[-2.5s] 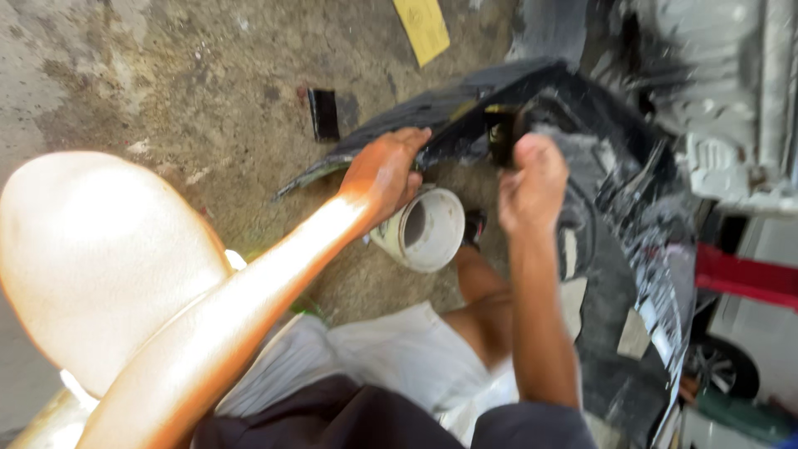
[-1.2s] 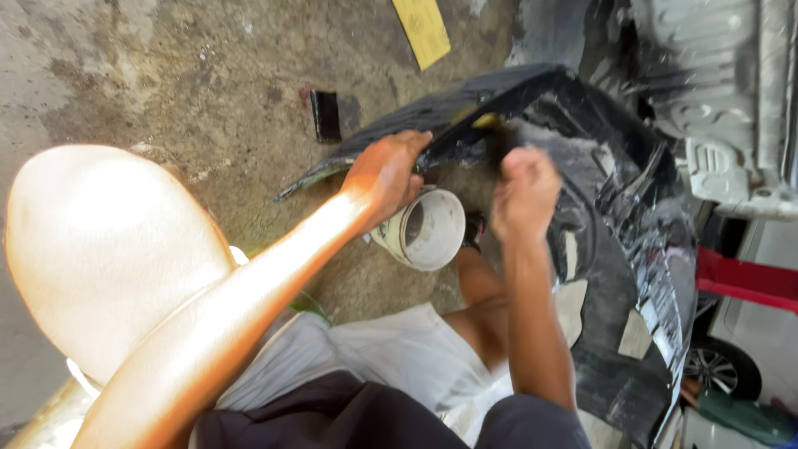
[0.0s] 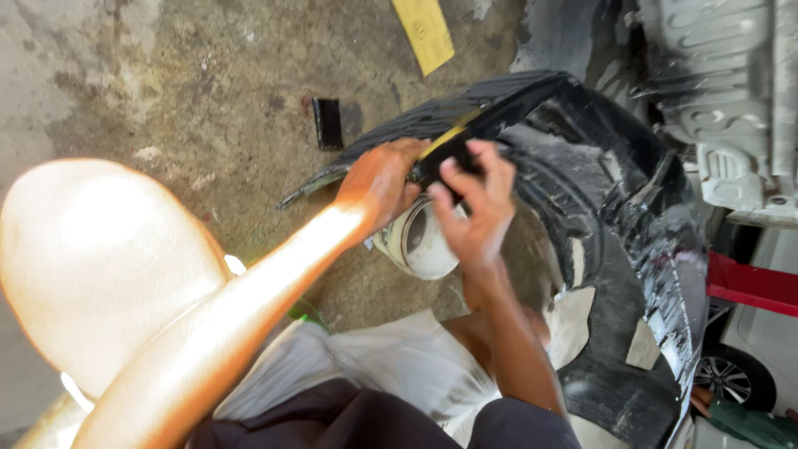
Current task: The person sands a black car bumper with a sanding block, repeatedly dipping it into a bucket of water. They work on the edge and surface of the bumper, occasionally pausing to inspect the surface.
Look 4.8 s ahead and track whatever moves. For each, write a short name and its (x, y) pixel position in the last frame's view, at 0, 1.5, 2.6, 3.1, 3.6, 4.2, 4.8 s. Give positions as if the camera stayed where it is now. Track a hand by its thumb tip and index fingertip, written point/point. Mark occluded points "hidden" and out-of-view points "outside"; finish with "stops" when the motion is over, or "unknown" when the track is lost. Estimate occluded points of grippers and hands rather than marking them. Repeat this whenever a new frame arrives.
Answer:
black and yellow sanding block: (451, 157) (457, 137) (507, 113) (512, 125) (427, 171) (523, 110) (573, 73)
right hand: (459, 170)/(471, 152) (445, 154)/(460, 138) (469, 138)/(485, 122) (474, 148)/(491, 134) (432, 182)/(446, 164) (498, 124)/(511, 106) (552, 91)/(568, 77)

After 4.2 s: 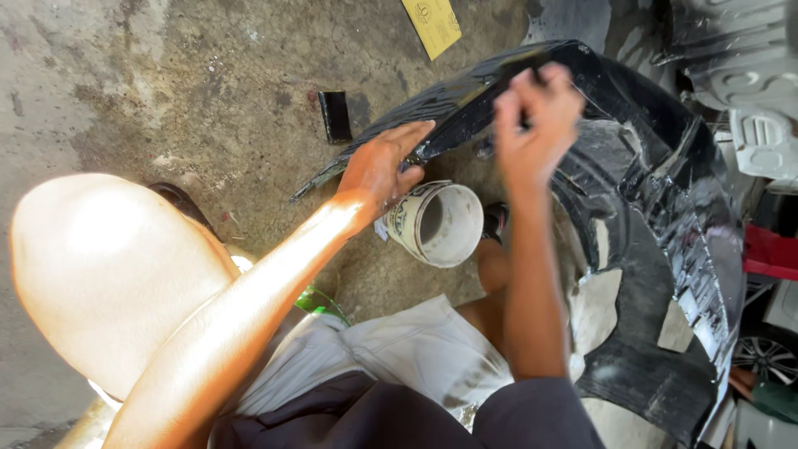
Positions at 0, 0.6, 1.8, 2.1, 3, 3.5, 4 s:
black and yellow sanding block: (529, 85) (583, 41) (532, 80) (512, 96) (496, 116) (458, 114) (417, 123)
black car bumper: (663, 181) (671, 173) (657, 177) (654, 184) (601, 172) (584, 162) (577, 158)
left hand: (414, 173)/(429, 122) (413, 172)/(428, 120) (413, 176)/(428, 121) (406, 174)/(422, 120) (378, 167)/(398, 118) (359, 160)/(382, 115) (353, 156)/(371, 113)
right hand: (503, 103)/(516, 83) (561, 63)/(578, 46) (488, 115)/(503, 97) (471, 127)/(486, 110) (453, 127)/(472, 117) (429, 125)/(449, 117) (406, 138)/(428, 131)

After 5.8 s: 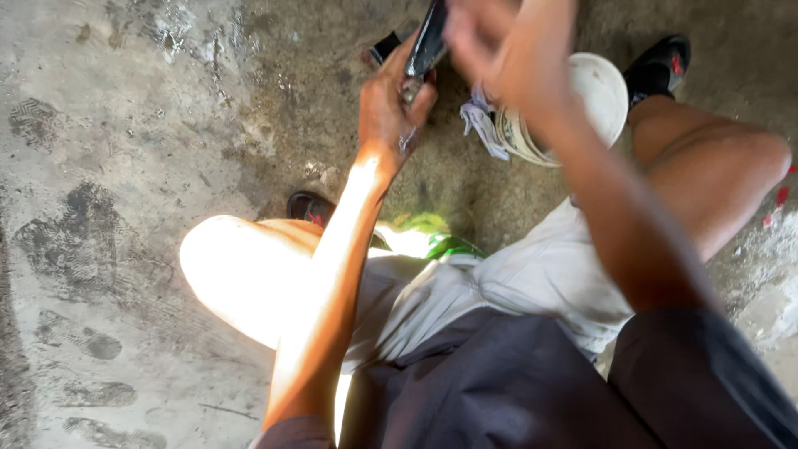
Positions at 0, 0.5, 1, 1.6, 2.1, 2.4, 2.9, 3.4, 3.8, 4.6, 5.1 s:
black and yellow sanding block: hidden hidden hidden (418, 63) (441, 30) (603, 4) (535, 114) (511, 122) outside outside outside
black car bumper: (428, 37) (442, 11) outside outside outside outside outside outside outside outside outside
left hand: (427, 88)/(423, 43) (421, 83)/(415, 28) (421, 80)/(417, 24) (422, 88)/(404, 67) (412, 78)/(405, 21) (409, 85)/outside (395, 98)/(420, 28) (403, 106)/(413, 48) (436, 84)/(426, 23) (449, 66)/outside (448, 64)/outside

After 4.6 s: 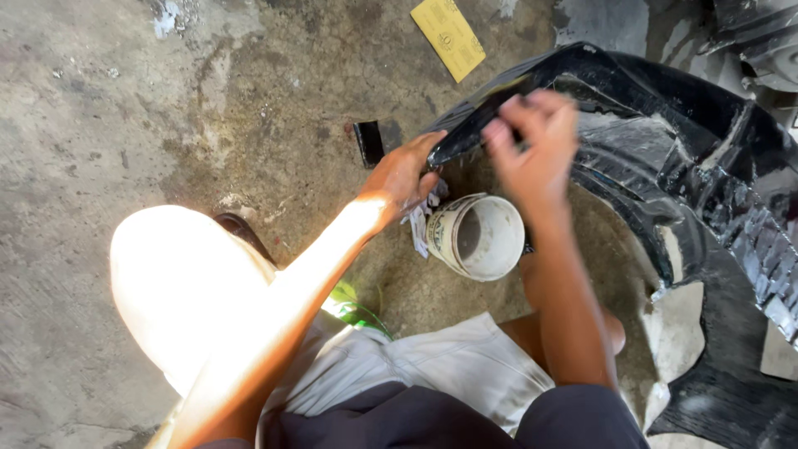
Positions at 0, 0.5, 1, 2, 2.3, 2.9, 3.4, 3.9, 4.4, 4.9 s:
black and yellow sanding block: (509, 112) (560, 86) (466, 135) (463, 162) (466, 153) (507, 118) (484, 142) (461, 160) (470, 145) (500, 128)
left hand: (429, 177)/(441, 131) (430, 175)/(450, 131) (430, 171)/(444, 124) (430, 179)/(443, 134) (432, 182)/(445, 134) (436, 182)/(449, 134) (435, 181)/(448, 137) (444, 182)/(455, 133) stops
right hand: (486, 128)/(506, 111) (522, 108)/(544, 86) (469, 149)/(479, 127) (475, 168)/(480, 146) (478, 169)/(485, 145) (489, 154)/(497, 131) (489, 162)/(494, 140) (473, 169)/(477, 146) (471, 168)/(475, 144) (480, 165)/(486, 147)

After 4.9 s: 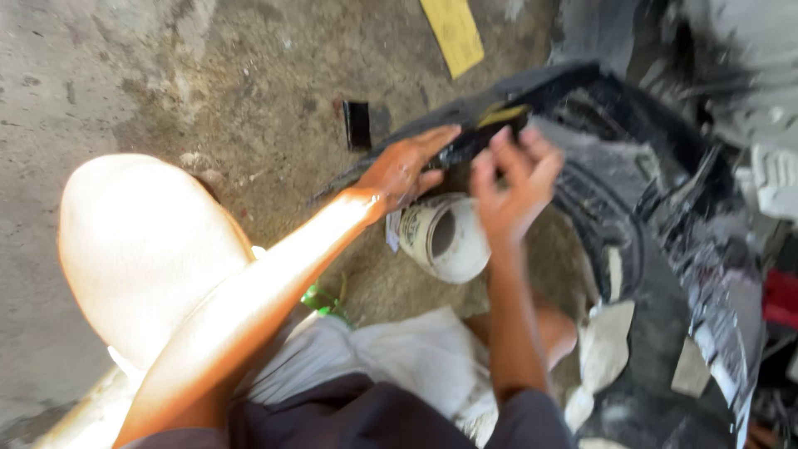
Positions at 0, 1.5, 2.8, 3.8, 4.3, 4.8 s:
black and yellow sanding block: (503, 130) (456, 156) (449, 164) (460, 165) (452, 167) (459, 166)
black car bumper: (667, 206) (660, 200) (654, 199) stops
left hand: (437, 179)/(457, 129) (444, 162)/(454, 124) (455, 181)/(460, 130) (457, 184)/(463, 140) (456, 182)/(464, 132) (463, 194)/(469, 142)
right hand: (476, 164)/(486, 146) (454, 172)/(462, 142) (462, 190)/(455, 156) (468, 185)/(463, 156) stops

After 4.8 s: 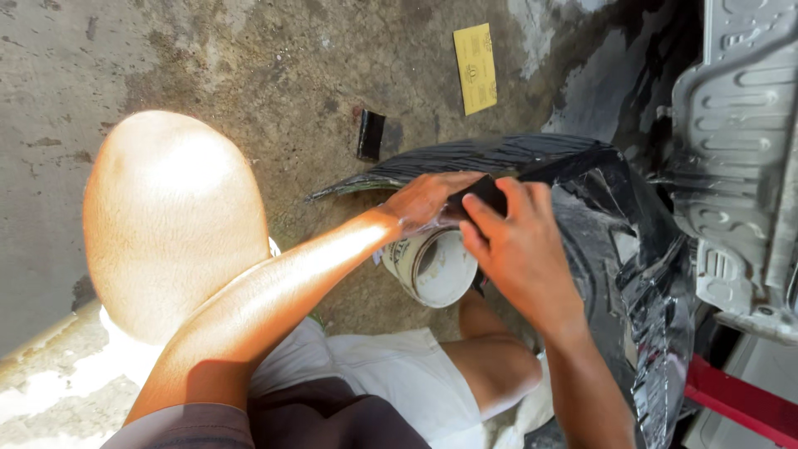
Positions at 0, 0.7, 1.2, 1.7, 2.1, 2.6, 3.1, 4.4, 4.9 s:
black and yellow sanding block: (479, 201) (529, 183) (536, 177) (493, 189) (558, 179) (498, 173) (481, 176) (477, 223) (478, 228)
black car bumper: (636, 272) (632, 268) (636, 270) (642, 270) (640, 275) (650, 272) (642, 264) (605, 232) (597, 223)
left hand: (466, 225)/(484, 179) (461, 218)/(484, 173) (458, 215)/(483, 170) (454, 209)/(481, 166) (449, 206)/(476, 165) (439, 196)/(466, 155) (420, 183)/(448, 146) (414, 155)/(465, 142) (414, 160)/(462, 142)
right hand: (483, 218)/(487, 190) (493, 206)/(505, 182) (499, 199)/(515, 180) (493, 204)/(508, 185) (515, 194)/(530, 179) (488, 187)/(509, 171) (467, 182)/(503, 165) (461, 230)/(475, 217) (461, 236)/(474, 223)

